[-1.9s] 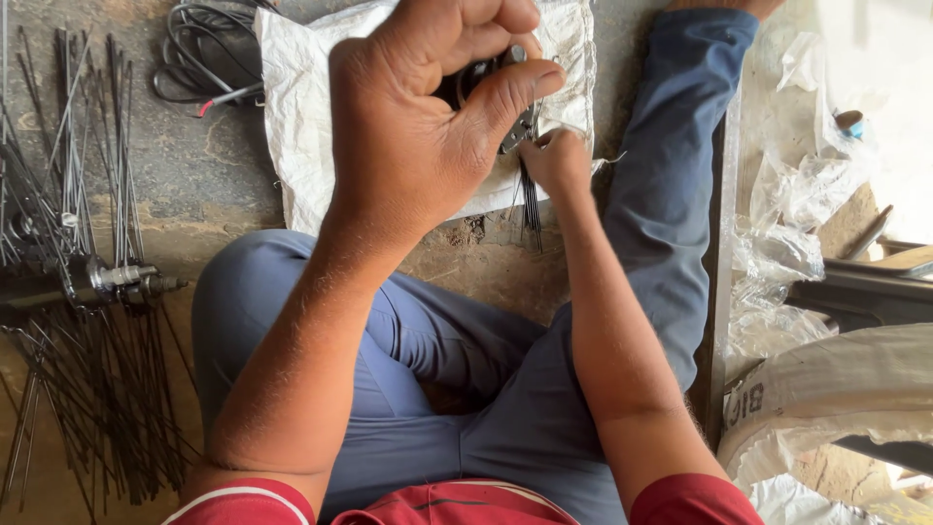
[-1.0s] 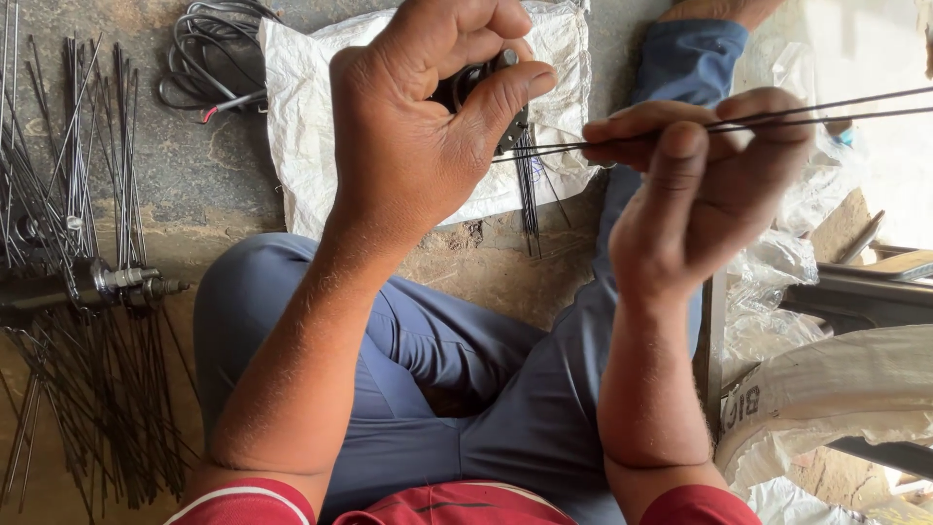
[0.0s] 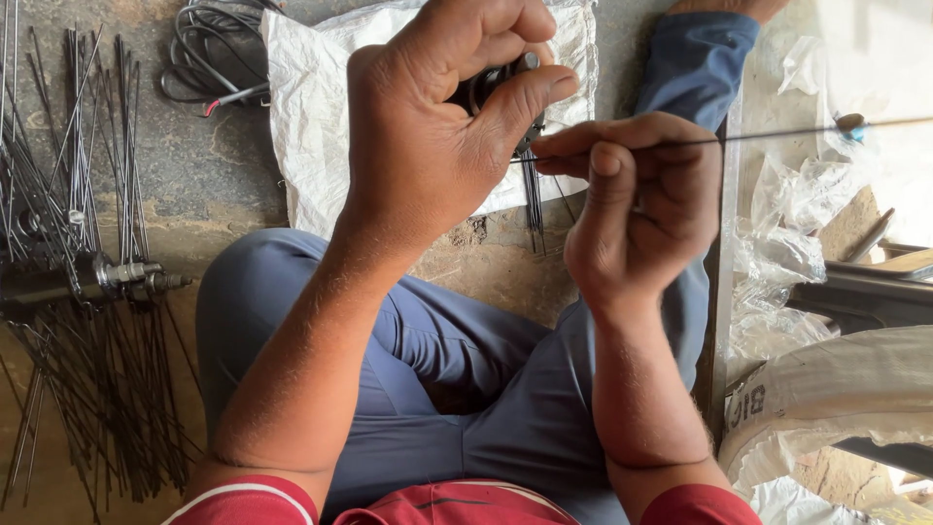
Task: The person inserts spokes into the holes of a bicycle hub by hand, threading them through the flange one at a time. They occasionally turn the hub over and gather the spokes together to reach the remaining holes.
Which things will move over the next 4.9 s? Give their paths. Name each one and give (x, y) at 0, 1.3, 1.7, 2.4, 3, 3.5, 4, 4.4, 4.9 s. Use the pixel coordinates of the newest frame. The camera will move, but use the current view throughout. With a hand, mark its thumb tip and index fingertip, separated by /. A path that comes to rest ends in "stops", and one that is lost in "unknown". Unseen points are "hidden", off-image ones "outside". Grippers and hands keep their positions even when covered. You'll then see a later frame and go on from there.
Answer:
black bicycle hub: (499, 96) (494, 105) (481, 113) (464, 96) (418, 75) (392, 74) (458, 75) (584, 101) (596, 157)
left hand: (580, 74)/(536, 46) (570, 71)/(531, 20) (555, 55)/(512, 9) (535, 40)/(486, 14) outside outside outside (478, 171)/(511, 217) (310, 133)/(479, 97)
right hand: (613, 143)/(618, 138) (425, 176)/(537, 73) (410, 173)/(518, 86) (448, 172)/(460, 122) (449, 174)/(460, 161) (418, 197)/(428, 179) (540, 179)/(539, 138) (643, 209)/(654, 163) (662, 270)/(670, 205)

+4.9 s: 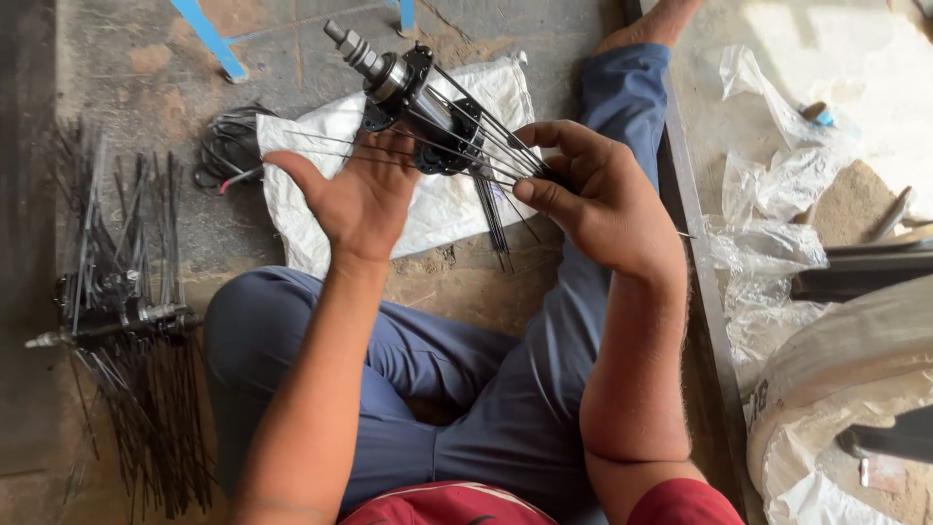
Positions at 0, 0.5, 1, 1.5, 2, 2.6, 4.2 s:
black bicycle hub: (430, 112) (449, 167) (473, 201) (457, 185) (455, 183) (419, 194) (341, 187)
left hand: (270, 156)/(379, 110) outside outside outside outside outside outside
right hand: (517, 188)/(514, 141) (445, 222)/(447, 190) (393, 262)/(391, 234) (426, 274)/(426, 226) (436, 293)/(415, 202) (474, 201)/(447, 192) (408, 278)/(411, 289)

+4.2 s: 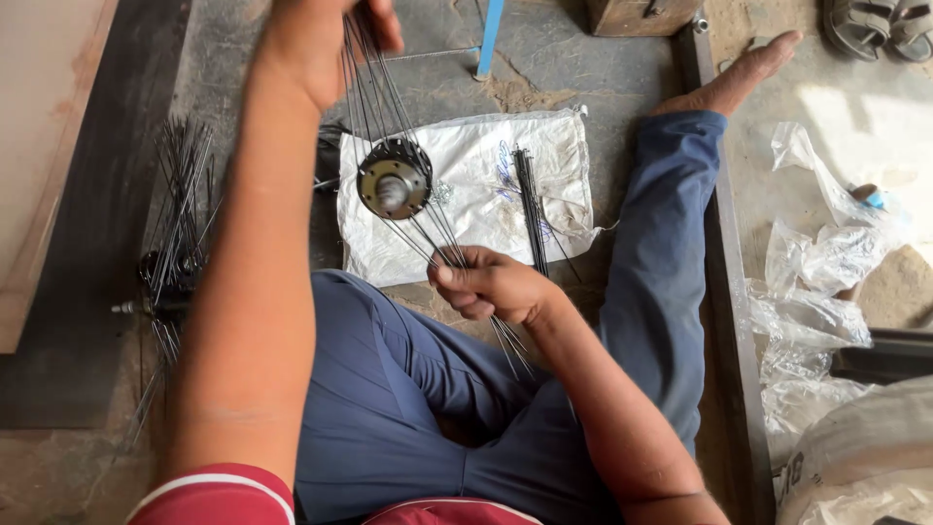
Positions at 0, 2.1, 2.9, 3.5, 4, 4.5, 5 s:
black bicycle hub: (394, 179) (396, 221) (401, 222) (400, 216) (405, 211) stops
few black spokes: hidden hidden (577, 161) (531, 140) (511, 147) (515, 155) (501, 156)
left hand: outside/(378, 9) (358, 106)/(350, 135) stops
right hand: (440, 272)/(441, 284) (504, 366)/(483, 313) (575, 144)/(571, 142) (542, 126)/(557, 117) (504, 149)/(520, 141) (512, 149)/(527, 141) (491, 157)/(504, 144)

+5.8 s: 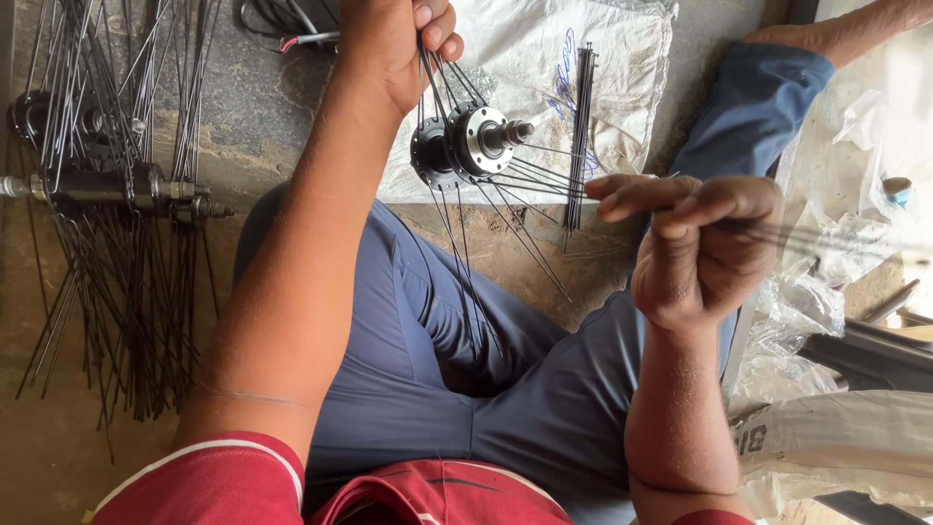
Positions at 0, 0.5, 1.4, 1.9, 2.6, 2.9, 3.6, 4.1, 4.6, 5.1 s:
black bicycle hub: (459, 146) (470, 162) (456, 146) (466, 140) (471, 135) (473, 147) (492, 130) (488, 117) stops
few black spokes: (700, 216) (570, 183) hidden hidden hidden hidden hidden hidden hidden hidden
few black spokes: hidden hidden (747, 122) (727, 251) (726, 246) (724, 204) (723, 144) (740, 240) (702, 209) (692, 181)
left hand: outside/(409, 4) outside/(425, 7) outside outside outside outside outside outside outside outside
right hand: (673, 206)/(688, 193) (610, 167)/(610, 129) (794, 89)/(833, 59) (730, 247)/(758, 222) (722, 227)/(753, 202) (709, 197)/(702, 181) (730, 142)/(681, 149) (706, 199)/(692, 181) (656, 184)/(672, 175) (627, 164)/(630, 163)

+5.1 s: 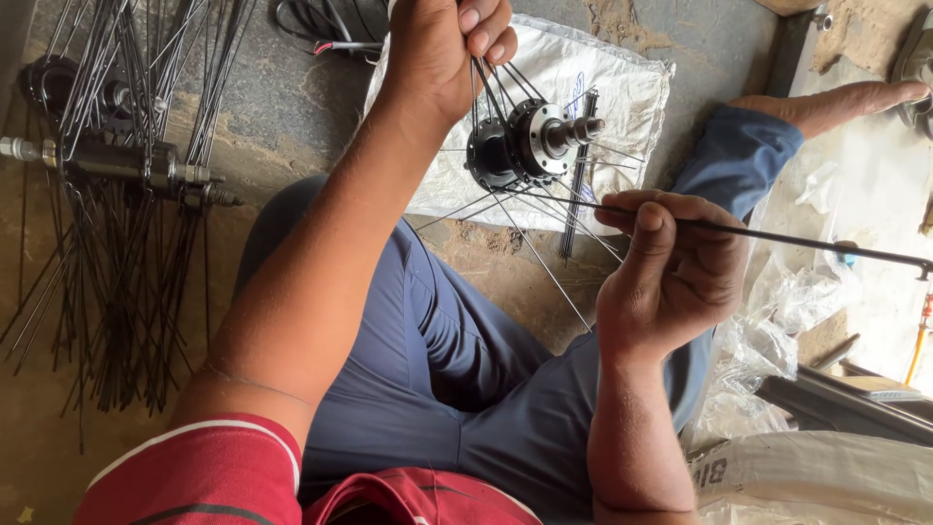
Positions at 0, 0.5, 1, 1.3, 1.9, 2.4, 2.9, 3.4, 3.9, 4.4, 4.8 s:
few black spokes: (714, 227) (705, 228) (705, 214) (704, 220) (700, 227) (699, 226) (695, 222) (695, 243) (696, 222) (651, 221) (688, 236)
left hand: outside/(454, 12) outside/(457, 17) outside/(471, 24) outside/(469, 23) outside/(473, 22) outside/(475, 15) outside/(484, 1) outside outside outside outside
right hand: (660, 206)/(660, 205) (635, 208)/(640, 206) (631, 199)/(632, 196) (642, 200)/(639, 195) (631, 204)/(631, 202) (631, 198)/(628, 200) (631, 199)/(633, 188) (643, 214)/(645, 205) (618, 202)/(633, 180) (608, 200)/(585, 190) (682, 245)/(753, 173)

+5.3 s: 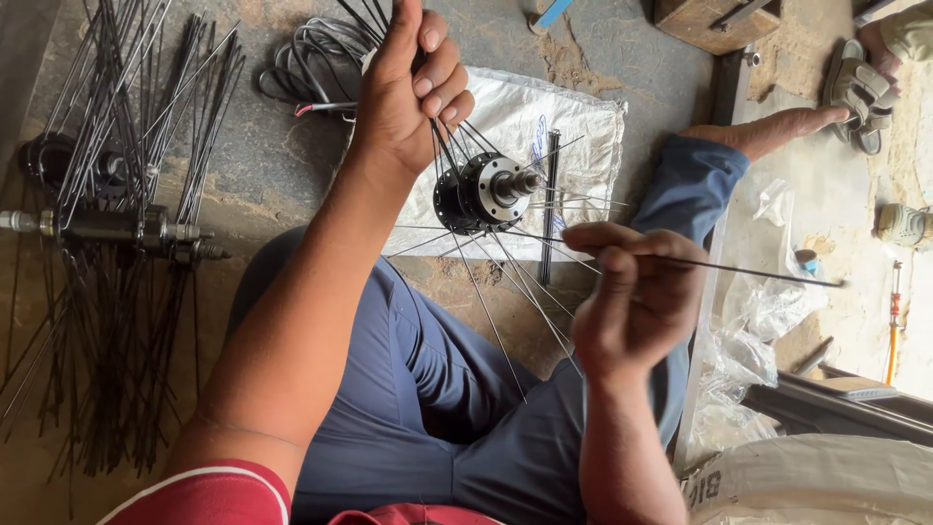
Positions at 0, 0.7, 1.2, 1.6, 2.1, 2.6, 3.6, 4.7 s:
black bicycle hub: (480, 194) (490, 223) (670, 465) (626, 366) (455, 231) (436, 238) (436, 235) (439, 242)
few black spokes: hidden hidden hidden hidden hidden (537, 222) (708, 233) hidden
left hand: outside/(426, 49) outside/(457, 58) outside/(824, 264) (860, 76)/(742, 169) (449, 28)/(455, 95) (431, 44)/(438, 100) (448, 54)/(439, 93) (434, 27)/(445, 89)
right hand: (620, 248)/(641, 240) (596, 258)/(628, 200) (603, 269)/(543, 266) (556, 338)/(453, 341) (455, 448)/(452, 401) (543, 219)/(544, 221) (633, 231)/(643, 229) (603, 273)/(641, 214)

